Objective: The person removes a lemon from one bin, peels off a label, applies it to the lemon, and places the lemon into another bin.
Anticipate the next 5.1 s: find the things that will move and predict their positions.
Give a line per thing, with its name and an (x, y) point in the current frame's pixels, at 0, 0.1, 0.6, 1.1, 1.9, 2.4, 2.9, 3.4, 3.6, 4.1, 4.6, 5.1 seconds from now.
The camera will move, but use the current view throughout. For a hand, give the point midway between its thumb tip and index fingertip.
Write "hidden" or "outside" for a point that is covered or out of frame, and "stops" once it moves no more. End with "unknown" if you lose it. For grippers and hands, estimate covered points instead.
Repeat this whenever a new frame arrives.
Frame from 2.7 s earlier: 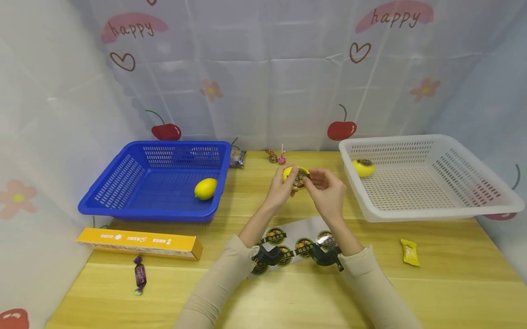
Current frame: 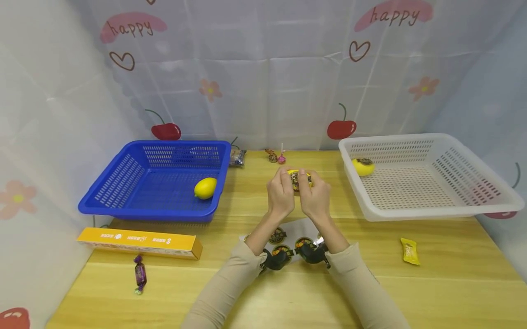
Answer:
yellow lemon: (297, 180) (297, 180) (297, 182) (298, 179) (299, 179) (299, 195) (297, 187) (294, 192) (293, 190) (299, 192) (329, 181) (358, 162)
round black and gold label: (296, 181) (296, 181) (297, 181) (298, 178) (295, 180) (299, 193) (296, 189) (298, 191) (296, 187) (301, 189) (331, 178) (360, 159)
left hand: (292, 172) (292, 172) (292, 172) (291, 169) (293, 176) (300, 178) (292, 175) (294, 180) (290, 180) (283, 183) (237, 166) (204, 157)
right hand: (303, 173) (304, 172) (307, 173) (311, 170) (304, 172) (302, 176) (298, 184) (305, 189) (305, 188) (306, 182) (335, 172) (364, 153)

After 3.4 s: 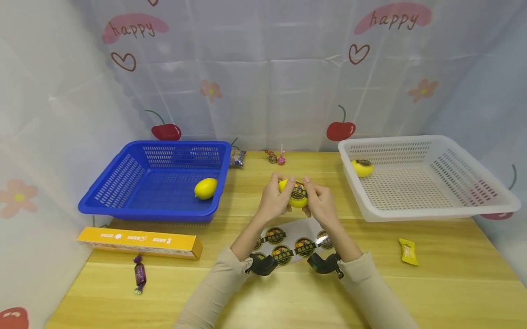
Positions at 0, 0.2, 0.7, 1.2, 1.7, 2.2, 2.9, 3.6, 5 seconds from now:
yellow lemon: (294, 193) (293, 191) (299, 192) (329, 182) (358, 162) (383, 150) (394, 161) (390, 164) (384, 167)
yellow lemon: (206, 188) (206, 188) (206, 188) (206, 188) (206, 188) (206, 188) (206, 188) (206, 188) (200, 173)
round black and gold label: (298, 191) (296, 188) (301, 189) (331, 178) (359, 160) (384, 146) (394, 158) (389, 162) (387, 162)
left hand: (294, 180) (290, 180) (284, 183) (238, 166) (205, 157) (201, 163) (210, 179) (215, 183) (210, 169)
right hand: (305, 190) (305, 189) (306, 182) (335, 172) (364, 154) (392, 141) (398, 153) (393, 157) (396, 152)

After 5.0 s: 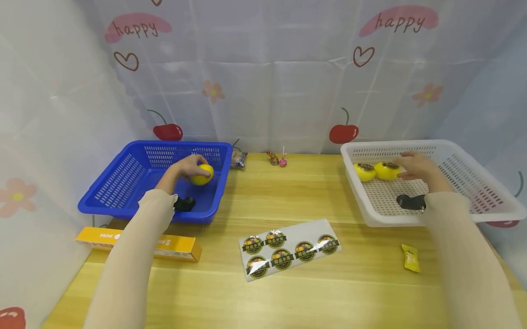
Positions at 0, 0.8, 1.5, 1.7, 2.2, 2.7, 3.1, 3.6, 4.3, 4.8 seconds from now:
yellow lemon: (201, 175) (255, 169) (276, 201) (277, 203) (281, 206) (283, 204) (285, 206) stops
white sheet of round labels: (291, 249) (291, 249) (291, 249) (291, 249) (294, 250) (296, 249) (295, 248) (298, 240) (295, 235) (300, 238)
round black and gold label: (276, 239) (276, 239) (276, 239) (276, 239) (280, 241) (282, 238) (281, 236) (285, 228) (286, 226) (290, 226)
left hand: (211, 170) (262, 167) (282, 202) (282, 203) (287, 205) (286, 202) (284, 203) (280, 195) (277, 224) (280, 228)
right hand: (400, 156) (343, 183) (303, 217) (298, 225) (302, 235) (306, 233) (304, 230) (309, 225) (295, 222) (298, 225)

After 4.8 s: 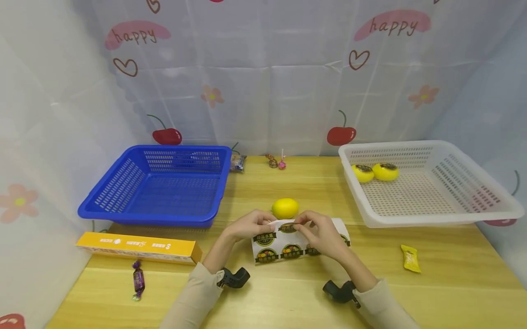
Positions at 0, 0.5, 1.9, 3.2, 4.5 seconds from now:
yellow lemon: (286, 208) (286, 208) (287, 187) (290, 185) (300, 187)
round black and gold label: (289, 228) (300, 222) (302, 188) (297, 186) (303, 187)
left hand: (279, 230) (279, 227) (289, 176) (294, 174) (292, 181)
right hand: (297, 227) (307, 219) (310, 183) (303, 182) (299, 180)

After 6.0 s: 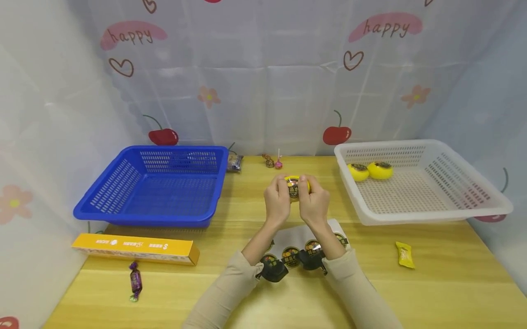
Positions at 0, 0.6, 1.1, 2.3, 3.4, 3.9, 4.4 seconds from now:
yellow lemon: (296, 187) (290, 191) (289, 190) (296, 194) (396, 150) (408, 160) hidden
round black and gold label: (293, 189) (293, 192) (288, 190) (299, 192) (397, 146) (409, 157) hidden
left hand: (290, 180) (294, 180) (284, 181) (278, 185) (221, 192) stops
right hand: (303, 180) (303, 186) (300, 181) (303, 184) (403, 139) (409, 153) unknown

